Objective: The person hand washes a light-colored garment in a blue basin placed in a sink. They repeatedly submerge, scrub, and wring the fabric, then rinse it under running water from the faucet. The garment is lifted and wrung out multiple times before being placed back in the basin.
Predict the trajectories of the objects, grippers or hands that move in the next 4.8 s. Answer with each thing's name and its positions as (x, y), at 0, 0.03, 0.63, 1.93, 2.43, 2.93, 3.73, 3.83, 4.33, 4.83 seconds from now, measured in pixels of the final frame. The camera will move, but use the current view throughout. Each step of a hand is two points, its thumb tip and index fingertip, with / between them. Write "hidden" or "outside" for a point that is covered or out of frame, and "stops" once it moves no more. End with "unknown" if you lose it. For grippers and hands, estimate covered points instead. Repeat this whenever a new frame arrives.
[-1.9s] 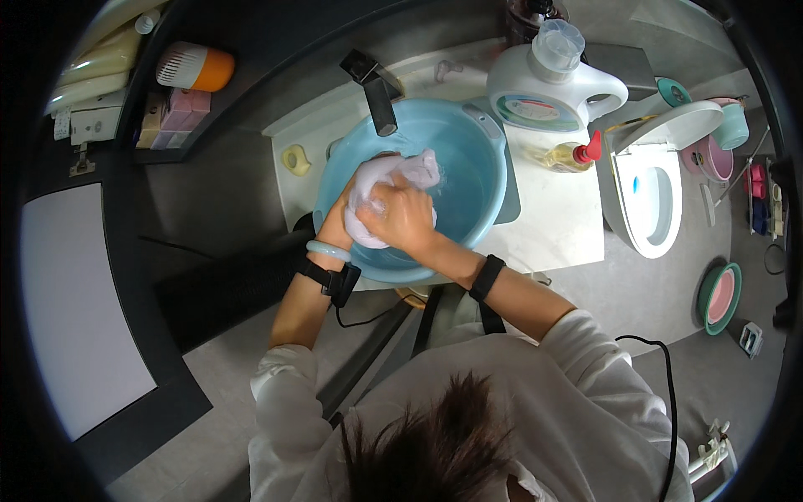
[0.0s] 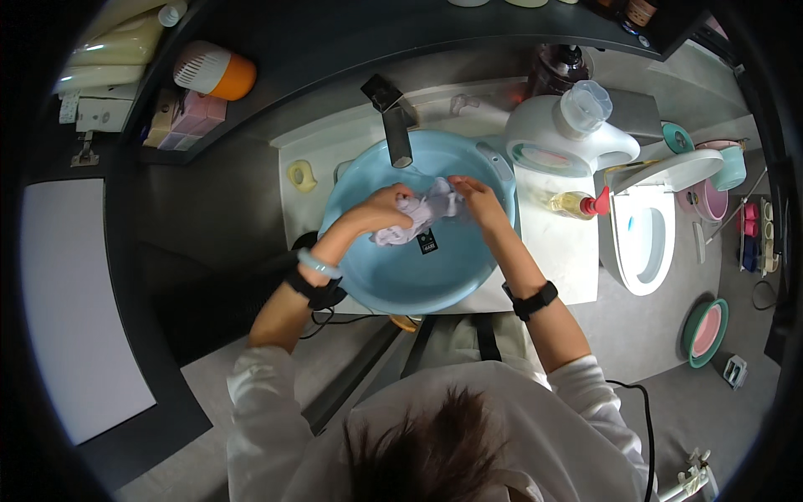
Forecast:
pale lilac garment: (415, 213) (414, 215) (380, 233) (413, 192) (418, 189) (399, 206) (406, 213) (411, 204) (433, 199) (431, 199)
left hand: (407, 225)/(414, 198) (399, 227)/(407, 198) (336, 188)/(358, 186) (438, 208)/(435, 185) (434, 208)/(429, 184) (377, 212)/(373, 189) (366, 197)/(365, 180) (373, 198)/(372, 183) (435, 214)/(431, 191) (427, 212)/(425, 184)
right hand: (453, 184)/(448, 184) (451, 181)/(447, 182) (373, 223)/(379, 203) (451, 212)/(455, 198) (452, 206)/(448, 197) (433, 222)/(427, 183) (416, 214)/(422, 207) (424, 203)/(439, 195) (460, 201)/(458, 188) (464, 189)/(457, 183)

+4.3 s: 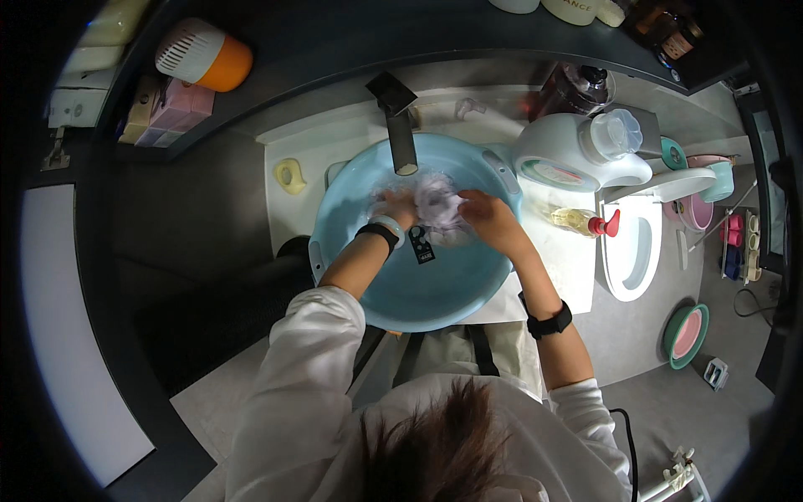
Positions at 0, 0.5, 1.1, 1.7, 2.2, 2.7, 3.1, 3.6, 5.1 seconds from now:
pale lilac garment: (429, 205) (430, 206) (392, 242) (411, 244) (407, 233) (400, 245) (296, 238) (408, 245) (423, 237)
left hand: (427, 219)/(423, 195) (423, 219)/(420, 188) (367, 229)/(367, 204) (380, 195)/(407, 208) (365, 199)/(379, 207) (387, 224)/(386, 188) (220, 326)/(224, 230) (387, 256)/(389, 235) (414, 256)/(442, 215)
right hand: (463, 211)/(461, 197) (469, 200)/(461, 192) (408, 191)/(377, 198) (358, 265)/(371, 244) (441, 193)/(438, 192) (419, 213)/(405, 181) (434, 199)/(422, 200) (424, 244)/(410, 230) (441, 170)/(436, 185)

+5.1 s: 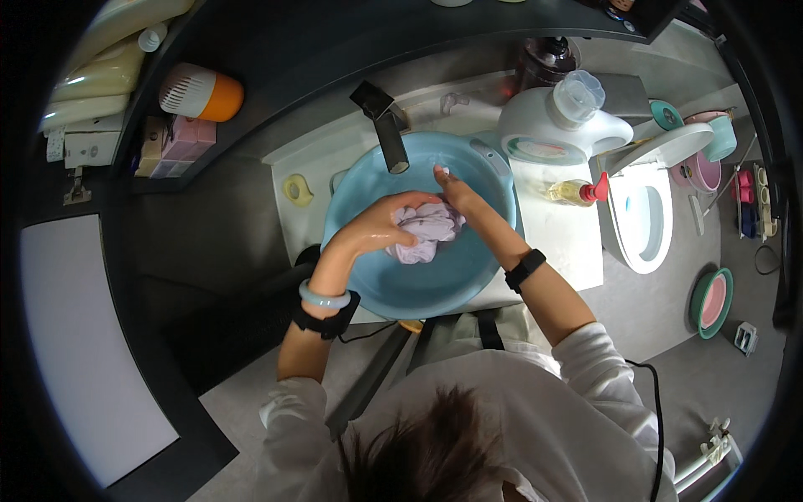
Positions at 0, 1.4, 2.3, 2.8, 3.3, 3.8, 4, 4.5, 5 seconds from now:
pale lilac garment: (424, 230) (411, 204) (420, 218) (379, 227) (400, 233) (417, 219) (419, 213) (426, 207) (421, 226)
left hand: (414, 246)/(436, 205) (394, 193)/(377, 194) (412, 220)/(412, 200) (339, 203)/(364, 197) (381, 198)/(410, 205) (387, 186)/(406, 201) (402, 195)/(391, 202) (443, 203)/(440, 193) (413, 226)/(416, 199)
right hand: (434, 164)/(434, 180) (437, 197)/(457, 173) (451, 184)/(459, 176) (386, 215)/(400, 201) (372, 249)/(380, 236) (439, 192)/(453, 209) (445, 192)/(464, 184) (456, 202)/(458, 198) (436, 175)/(437, 176)

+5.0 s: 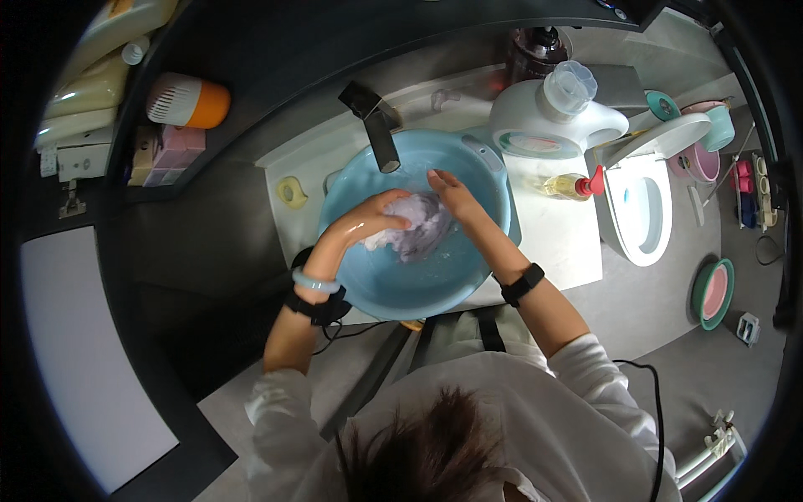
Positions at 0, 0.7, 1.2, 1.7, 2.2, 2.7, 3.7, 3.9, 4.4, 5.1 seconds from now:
pale lilac garment: (415, 225) (390, 231) (403, 220) (425, 205) (425, 208) (404, 250) (405, 229) (413, 213) (429, 203) (402, 230)
left hand: (406, 225)/(409, 198) (334, 195)/(364, 194) (385, 206)/(400, 213) (431, 217)/(418, 188) (428, 205)/(428, 186) (388, 272)/(392, 229) (382, 201)/(394, 205) (379, 191)/(378, 195) (438, 213)/(431, 200) (388, 245)/(401, 199)
right hand: (428, 173)/(430, 174) (350, 273)/(360, 249) (378, 232)/(392, 229) (434, 219)/(433, 207) (451, 216)/(444, 205) (409, 187)/(386, 213) (410, 195)/(423, 195) (438, 190)/(449, 190) (448, 201)/(446, 187) (423, 225)/(406, 190)

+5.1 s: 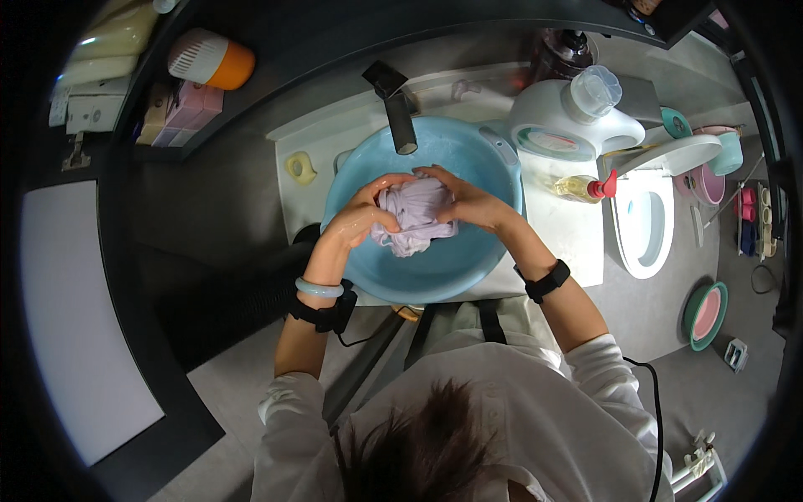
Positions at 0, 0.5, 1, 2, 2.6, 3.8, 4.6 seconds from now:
pale lilac garment: (413, 213) (428, 210) (447, 188) (414, 208) (383, 221) (375, 220) (362, 258)
left hand: (398, 226)/(414, 182) (403, 133)/(390, 96) (430, 179)/(430, 160) (399, 207)/(395, 187) (341, 213)/(354, 201) (373, 190)/(400, 190) (315, 270)/(338, 257)
right hand: (435, 210)/(420, 174) (446, 216)/(444, 193) (460, 196)/(448, 174) (453, 174)/(452, 170) (409, 175)/(390, 179) (377, 215)/(372, 211) (492, 164)/(509, 140)

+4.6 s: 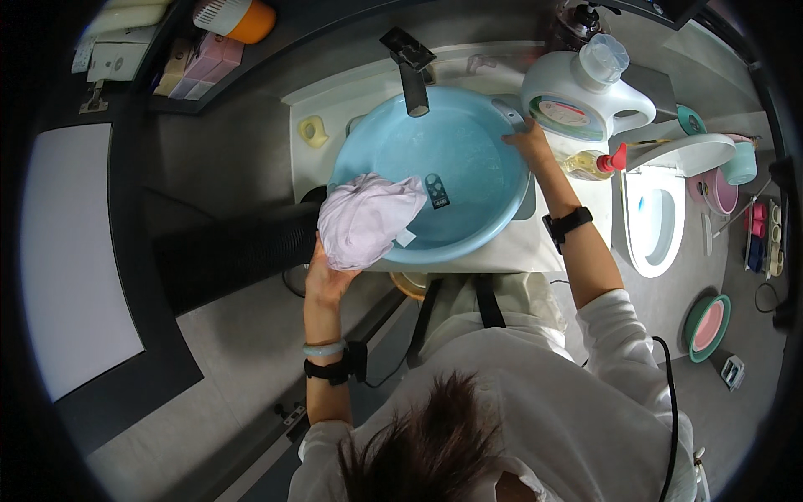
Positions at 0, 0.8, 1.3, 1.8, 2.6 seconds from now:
pale lilac garment: (366, 220) (283, 251) (267, 247) (272, 166) (293, 201)
light blue plastic basin: (430, 176) (396, 236) (385, 242) (371, 242) (383, 222)
left hand: (317, 227)/(342, 218) (227, 285)/(247, 266) (209, 282)/(228, 260) (191, 207)/(221, 182) (193, 223)/(220, 187)
right hand: (504, 138)/(522, 118) (486, 218)/(487, 205) (472, 231)/(475, 216) (464, 242)/(458, 244) (460, 250)/(456, 244)

